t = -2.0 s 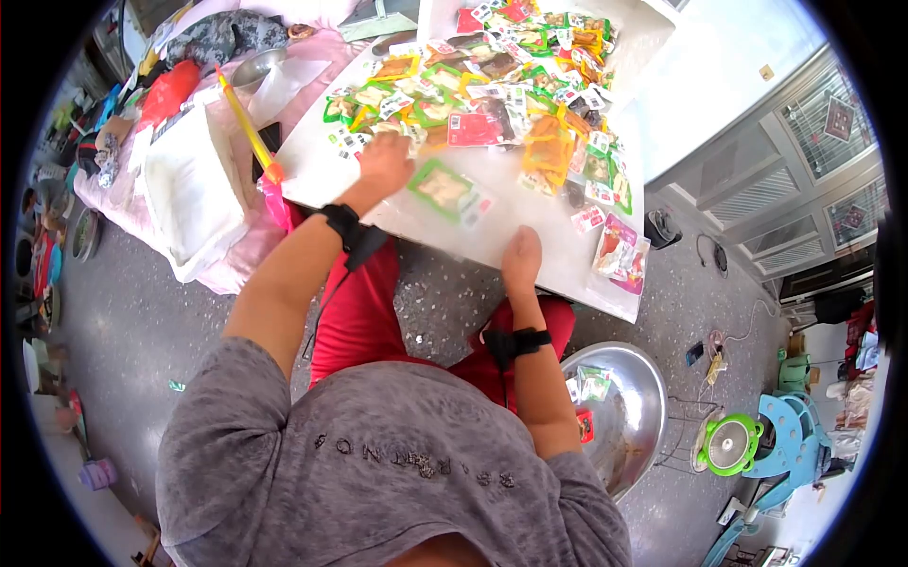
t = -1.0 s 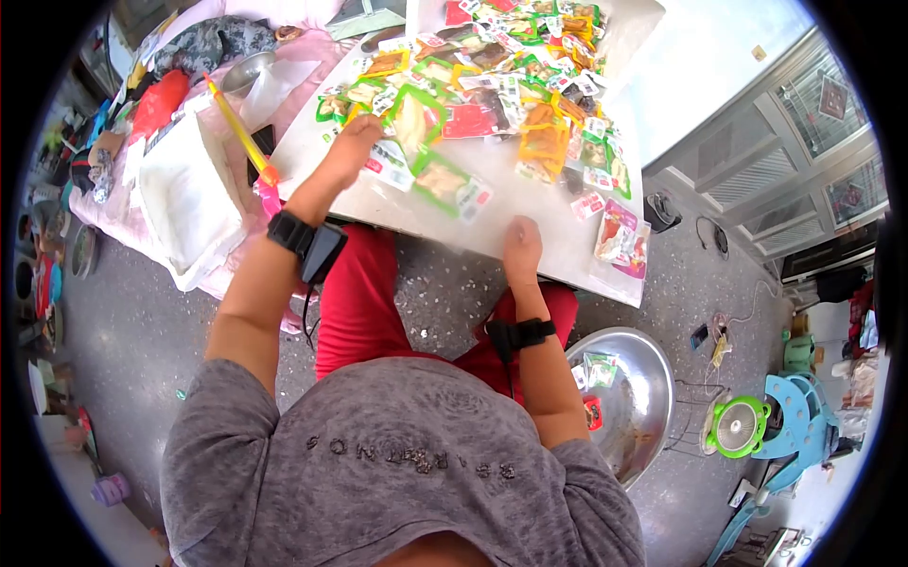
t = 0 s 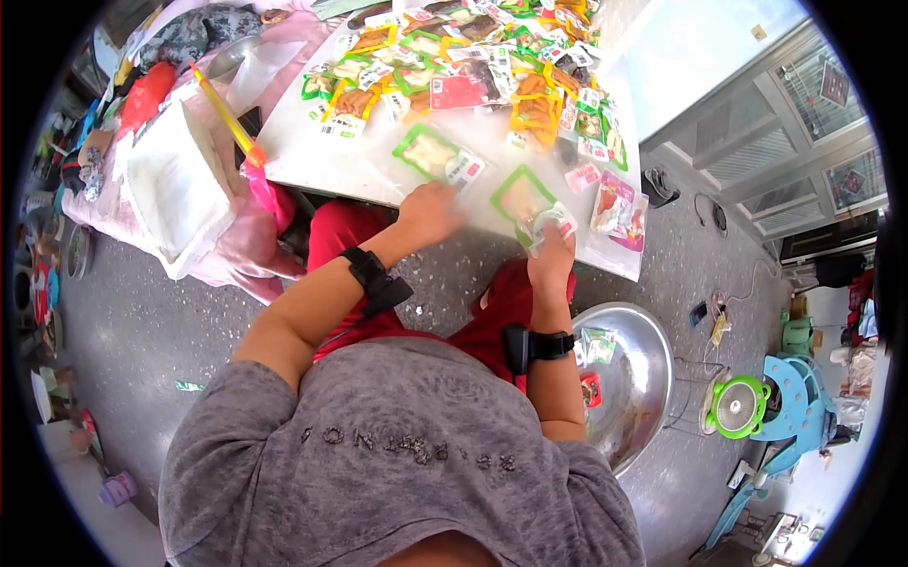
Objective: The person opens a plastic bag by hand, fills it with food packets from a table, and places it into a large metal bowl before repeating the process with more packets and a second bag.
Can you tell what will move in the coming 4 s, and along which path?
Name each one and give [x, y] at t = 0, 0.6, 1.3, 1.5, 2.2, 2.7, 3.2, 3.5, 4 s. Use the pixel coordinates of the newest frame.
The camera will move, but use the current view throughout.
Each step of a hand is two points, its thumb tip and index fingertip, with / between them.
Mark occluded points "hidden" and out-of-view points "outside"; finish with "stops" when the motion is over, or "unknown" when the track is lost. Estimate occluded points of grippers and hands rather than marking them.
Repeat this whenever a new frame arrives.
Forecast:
green food packet: [531, 207] [508, 207] [470, 190] [502, 208] [507, 225] [522, 223] [515, 233] [519, 228] [498, 235]
left hand: [461, 211]/[449, 195] [457, 193]/[453, 196] [470, 210]/[465, 208] [463, 213]/[462, 205] [500, 226]/[511, 213] [465, 220]/[451, 202] [465, 212]/[456, 211] [460, 202]/[455, 205] [465, 215]/[460, 214]
right hand: [549, 220]/[550, 208] [528, 220]/[529, 209] [492, 198]/[489, 191] [525, 208]/[520, 201] [540, 254]/[528, 238] [541, 244]/[542, 240] [534, 251]/[531, 244] [537, 246]/[535, 242] [521, 242]/[521, 235]

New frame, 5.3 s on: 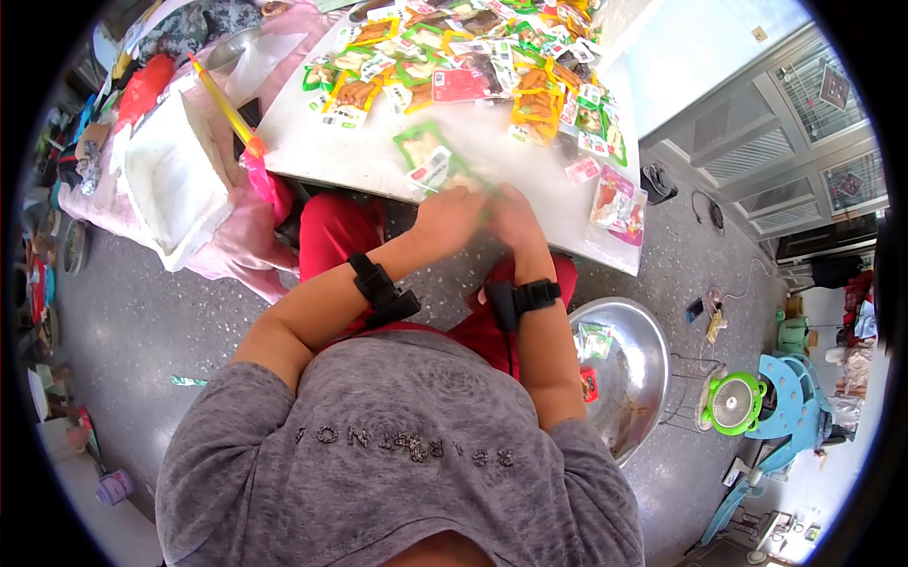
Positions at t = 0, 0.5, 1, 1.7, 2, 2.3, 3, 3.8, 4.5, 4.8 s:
clear plastic bag: [443, 170] [443, 164] [444, 173] [447, 179] [446, 180] [454, 185] [437, 167] [438, 170] [441, 170] [445, 176]
green food packet: [450, 179] [419, 165] [427, 177] [427, 177] [427, 177] [427, 177] [408, 163] [417, 169] stops
green food packet: [416, 69] [416, 69] [416, 69] [421, 61] [423, 80] [438, 122] [515, 223] [524, 225] [499, 196] [469, 178]
left hand: [475, 211]/[473, 206] [468, 214]/[465, 210] [422, 112]/[422, 98] [418, 63]/[415, 58] [393, 60]/[394, 59] [396, 103]/[397, 98] [460, 184]/[457, 184] [469, 208]/[463, 209] [474, 212]/[471, 209] [471, 223]/[470, 218]
right hand: [483, 194]/[480, 190] [464, 194]/[455, 188] [502, 198]/[509, 185] [501, 196]/[509, 184] [504, 194]/[511, 185] [511, 194]/[521, 180] [544, 235]/[545, 220] [549, 239]/[547, 223] [517, 208]/[517, 191] [493, 197]/[487, 188]

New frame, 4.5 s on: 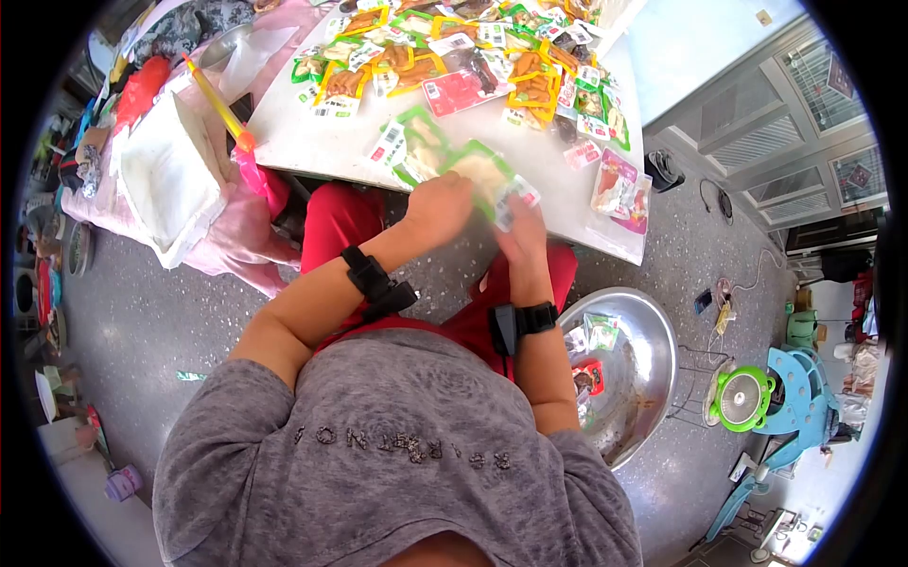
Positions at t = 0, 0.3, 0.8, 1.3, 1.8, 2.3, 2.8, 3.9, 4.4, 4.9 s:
clear plastic bag: [428, 156] [432, 162] [432, 153] [457, 161] [469, 203] [601, 288] [580, 390] [593, 344] stops
green food packet: [491, 181] [457, 164] [436, 145] [435, 141] [459, 227] [600, 294] [584, 390] hidden hidden hidden
left hand: [464, 199]/[460, 195] [461, 211]/[459, 205] [457, 210]/[461, 195] [435, 193]/[451, 177] [465, 157]/[476, 166] [442, 204]/[449, 206] [406, 257]/[405, 258] [400, 250]/[401, 249] [251, 168]/[248, 160] [187, 204]/[186, 204]
right hand: [510, 194]/[510, 176] [484, 182]/[477, 173] [470, 179]/[463, 170] [519, 197]/[523, 189] [519, 217]/[537, 174] [647, 305]/[647, 302] [606, 400]/[606, 402] [583, 356]/[583, 353] [518, 265]/[526, 252] [509, 261]/[515, 250]

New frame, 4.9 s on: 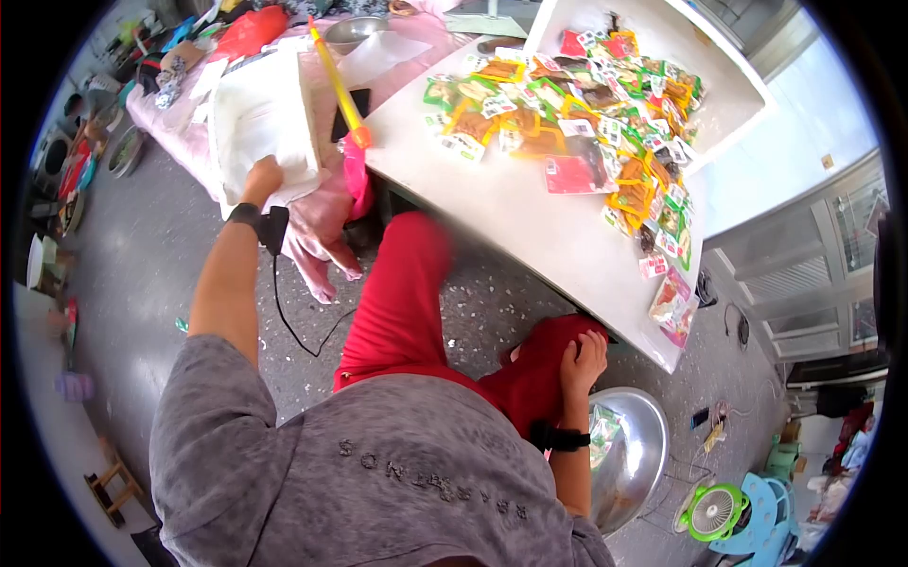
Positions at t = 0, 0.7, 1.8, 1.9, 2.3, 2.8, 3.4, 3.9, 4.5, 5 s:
clear plastic bag: [270, 153] [445, 160] [487, 201] [490, 203] [496, 198] [493, 203] [494, 208] [498, 199] [509, 194] [509, 198]
left hand: [273, 168]/[270, 167] [430, 180]/[434, 182] [521, 219]/[515, 205] [534, 229]/[522, 212] [531, 227]/[524, 220] [535, 230]/[526, 229] [538, 237]/[528, 233] [537, 216]/[532, 214] [540, 223]/[538, 220] [544, 234]/[544, 225]
right hand: [573, 343]/[582, 335] [569, 317]/[574, 309] [541, 244]/[549, 233] [543, 247]/[551, 235] [553, 244]/[561, 234] [555, 244]/[565, 235] [547, 238]/[548, 234] [559, 236]/[555, 238] [594, 185]/[596, 185] [597, 181]/[598, 179]

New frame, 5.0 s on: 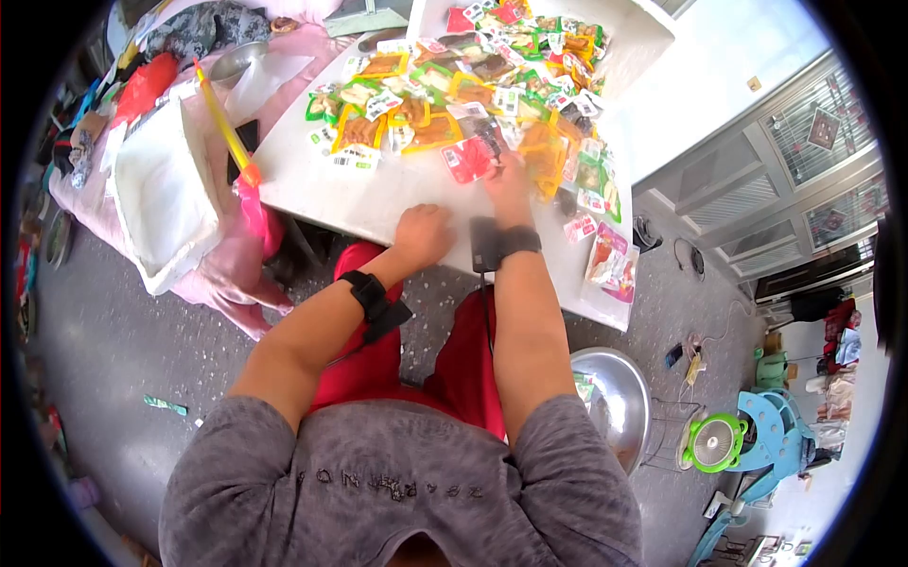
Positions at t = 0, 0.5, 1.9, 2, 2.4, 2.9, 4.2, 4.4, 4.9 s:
clear plastic bag: [404, 200] [419, 218] [446, 223] [458, 232] [480, 230] [496, 236] [433, 230] stops
clear packet of dark meat: [488, 140] [532, 238] [423, 215] [424, 223] stops
clear packet of dark meat: [569, 206] [569, 206] [569, 206] [569, 206] [569, 206] [569, 206] [525, 243] [528, 242] [508, 255]
left hand: [449, 227]/[447, 218] [461, 226]/[454, 225] [479, 204]/[473, 200] [469, 185]/[464, 178] [469, 165]/[465, 137] [467, 152]/[468, 124] [485, 281]/[489, 262] [507, 265]/[505, 252] [499, 245]/[510, 244]
right hand: [500, 156]/[501, 154] [552, 265]/[556, 261] [508, 228]/[510, 221] [511, 236]/[515, 227] [514, 239]/[517, 230] [515, 240]/[519, 231] [533, 266]/[539, 246] [531, 268]/[541, 245] [550, 281]/[544, 266]

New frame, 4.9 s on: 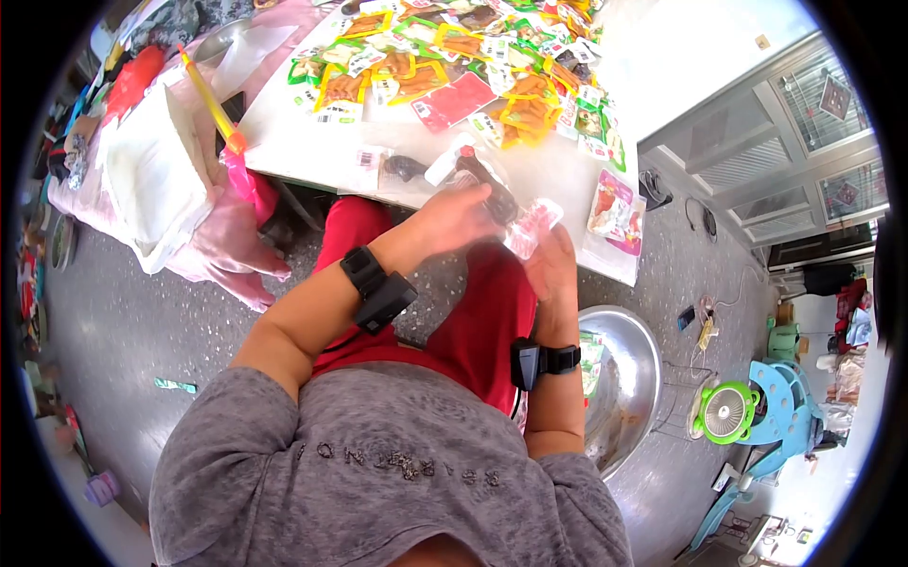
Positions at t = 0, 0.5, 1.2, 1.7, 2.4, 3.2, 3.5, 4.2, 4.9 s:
clear plastic bag: [400, 172] [400, 175] [407, 171] [404, 171] [413, 167] [427, 175] [426, 159] [423, 172] [438, 182]
clear packet of dark meat: [402, 169] [402, 169] [402, 169] [402, 169] [400, 164] [404, 166] [401, 150] [410, 171] [410, 171]
clear packet of dark meat: [497, 198] [535, 206] [514, 244] [535, 222] [513, 217] [446, 183] [428, 152] [434, 165] [434, 165]
left hand: [485, 188]/[499, 188] [467, 207]/[468, 182] [481, 214]/[473, 206] [474, 174]/[464, 148] [448, 190]/[443, 189] [451, 211]/[453, 200] [456, 211]/[456, 204] [348, 108]/[346, 88] [470, 89]/[470, 93]
right hand: [543, 226]/[537, 210] [562, 227]/[560, 221] [567, 247]/[554, 233] [563, 247]/[558, 237] [537, 243]/[534, 233] [478, 211]/[473, 208] [465, 193]/[464, 186] [495, 201]/[502, 188] [493, 200]/[498, 188]

